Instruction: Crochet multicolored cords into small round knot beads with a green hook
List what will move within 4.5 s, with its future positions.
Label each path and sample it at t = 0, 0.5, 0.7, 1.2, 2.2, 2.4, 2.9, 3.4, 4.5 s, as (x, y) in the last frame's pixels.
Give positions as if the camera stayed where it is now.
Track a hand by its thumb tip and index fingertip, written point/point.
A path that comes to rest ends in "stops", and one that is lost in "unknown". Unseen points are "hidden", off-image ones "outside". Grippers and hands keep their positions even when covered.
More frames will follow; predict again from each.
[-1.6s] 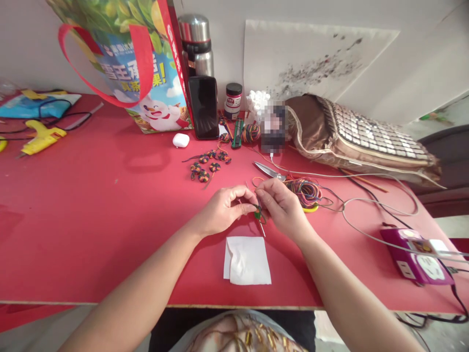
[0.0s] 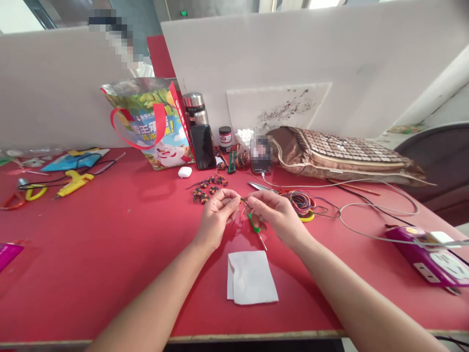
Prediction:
multicolored cord with knot bead in progress: (244, 199) (246, 202) (246, 202) (246, 202) (261, 200) (263, 198) (265, 198) (291, 186) (291, 198)
left hand: (245, 196)/(237, 201) (250, 197)/(242, 202) (252, 198)/(242, 201) (250, 197)/(242, 200) (257, 203)/(259, 196) (261, 207)/(258, 221) (226, 193)/(239, 202) (212, 182)/(211, 179) unknown
right hand: (246, 197)/(246, 204) (243, 205)/(241, 199) (244, 205)/(240, 194) (241, 206)/(240, 196) (260, 201)/(255, 190) (262, 200)/(258, 189) (264, 201)/(261, 188) (283, 189)/(284, 173) (279, 203)/(277, 188)

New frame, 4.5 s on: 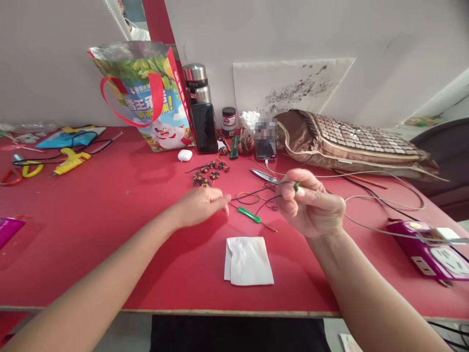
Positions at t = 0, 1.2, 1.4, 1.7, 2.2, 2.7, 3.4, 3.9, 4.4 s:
green-handled crochet hook: (249, 215) (249, 215) (249, 215) (249, 215) (249, 215) (249, 215) (258, 225) (265, 172) (269, 182)
multicolored cord with knot bead in progress: (296, 187) (255, 198) (254, 195) (253, 194) (249, 190) (239, 186) (221, 160) (236, 178) (238, 177)
right hand: (282, 191)/(281, 176) (254, 199)/(253, 184) (253, 194)/(254, 184) (254, 193)/(254, 185) (248, 190)/(252, 182) (250, 200)/(252, 195) (264, 229)/(267, 229) (274, 168)/(269, 173) (269, 180)/(269, 181)

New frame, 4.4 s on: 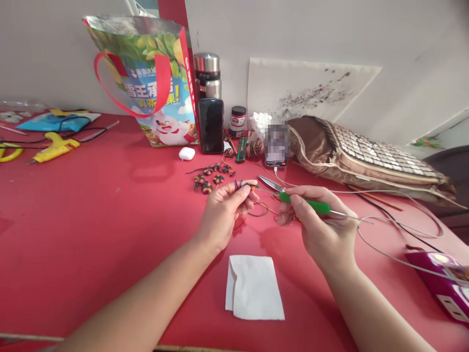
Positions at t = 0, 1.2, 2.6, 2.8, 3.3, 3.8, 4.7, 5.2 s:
green-handled crochet hook: (305, 203) (298, 195) (285, 191) (288, 190) (298, 198) (321, 202) (304, 213) (295, 223)
multicolored cord with knot bead in progress: (251, 186) (259, 195) (252, 195) (252, 192) (247, 189) (253, 195) (258, 198) (265, 212)
left hand: (256, 186)/(256, 185) (266, 188)/(257, 194) (260, 188)/(251, 187) (262, 193)/(249, 188) (253, 189)/(242, 188) (261, 195)/(249, 193) (269, 207)/(259, 181) (278, 224)/(265, 171)
right hand: (290, 194)/(289, 195) (286, 193)/(280, 189) (276, 193)/(277, 187) (277, 192)/(279, 187) (278, 191)/(286, 198) (307, 186)/(287, 192) (291, 198)/(274, 194) (268, 215)/(261, 206)

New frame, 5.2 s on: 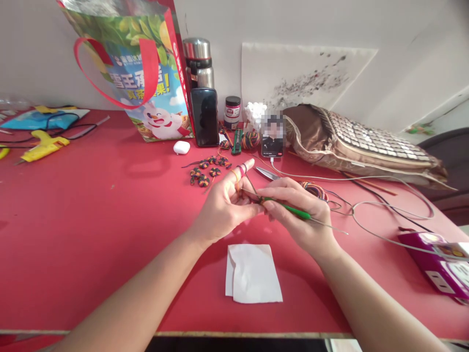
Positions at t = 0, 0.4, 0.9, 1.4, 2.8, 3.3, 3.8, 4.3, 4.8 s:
green-handled crochet hook: (289, 208) (294, 207) (295, 195) (293, 198) (288, 208) (300, 209) (301, 197) (306, 200) (307, 199)
multicolored cord with knot bead in progress: (261, 200) (261, 203) (266, 195) (262, 194) (257, 190) (257, 187) (258, 185) (258, 188) (256, 184)
left hand: (274, 211)/(260, 161) (269, 203)/(262, 165) (267, 193)/(265, 166) (264, 193)/(259, 165) (273, 195)/(263, 172) (270, 188)/(268, 185) (261, 186)/(260, 155) stops
right hand: (264, 203)/(256, 194) (264, 203)/(261, 202) (270, 189)/(271, 187) (266, 189)/(266, 187) (268, 197)/(260, 193) (275, 195)/(265, 191) (284, 185)/(276, 185) (285, 187)/(279, 194) (289, 184)/(280, 190)

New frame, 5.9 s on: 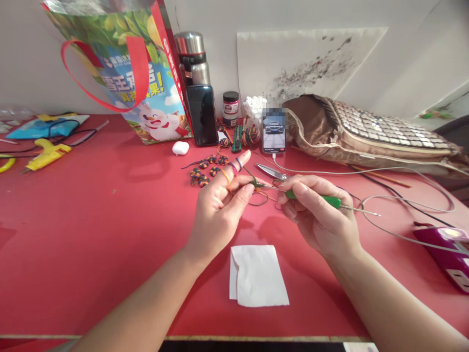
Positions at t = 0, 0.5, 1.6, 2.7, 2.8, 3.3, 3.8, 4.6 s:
green-handled crochet hook: (313, 198) (311, 199) (311, 201) (296, 220) (296, 220) (302, 214) (306, 211) (308, 212)
left hand: (256, 181)/(259, 152) (256, 183)/(258, 156) (256, 184)/(256, 161) (258, 182)/(251, 170) stops
right hand: (291, 183)/(283, 190) (290, 184)/(283, 192) (290, 187)/(280, 190) (269, 203)/(258, 202) (269, 204)/(258, 202) (274, 199)/(263, 196) (279, 195)/(268, 195) (280, 195)/(269, 196)

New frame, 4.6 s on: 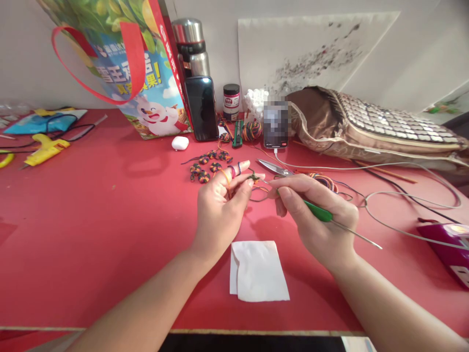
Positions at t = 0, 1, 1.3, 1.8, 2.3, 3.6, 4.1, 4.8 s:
green-handled crochet hook: (311, 207) (312, 211) (302, 222) (313, 209) (318, 204) (315, 207) (298, 225) (294, 211)
left hand: (256, 177)/(250, 166) (259, 178)/(253, 168) (257, 178)/(253, 165) (258, 176)/(252, 164) (258, 180)/(255, 166) (257, 183)/(262, 168) (253, 185)/(263, 178) (259, 181)/(255, 176)
right hand: (281, 190)/(270, 191) (278, 195)/(266, 191) (271, 206)/(261, 201) (279, 194)/(269, 192) (287, 185)/(278, 192) (283, 189)/(275, 199) (272, 203)/(259, 204) (268, 196)/(257, 195)

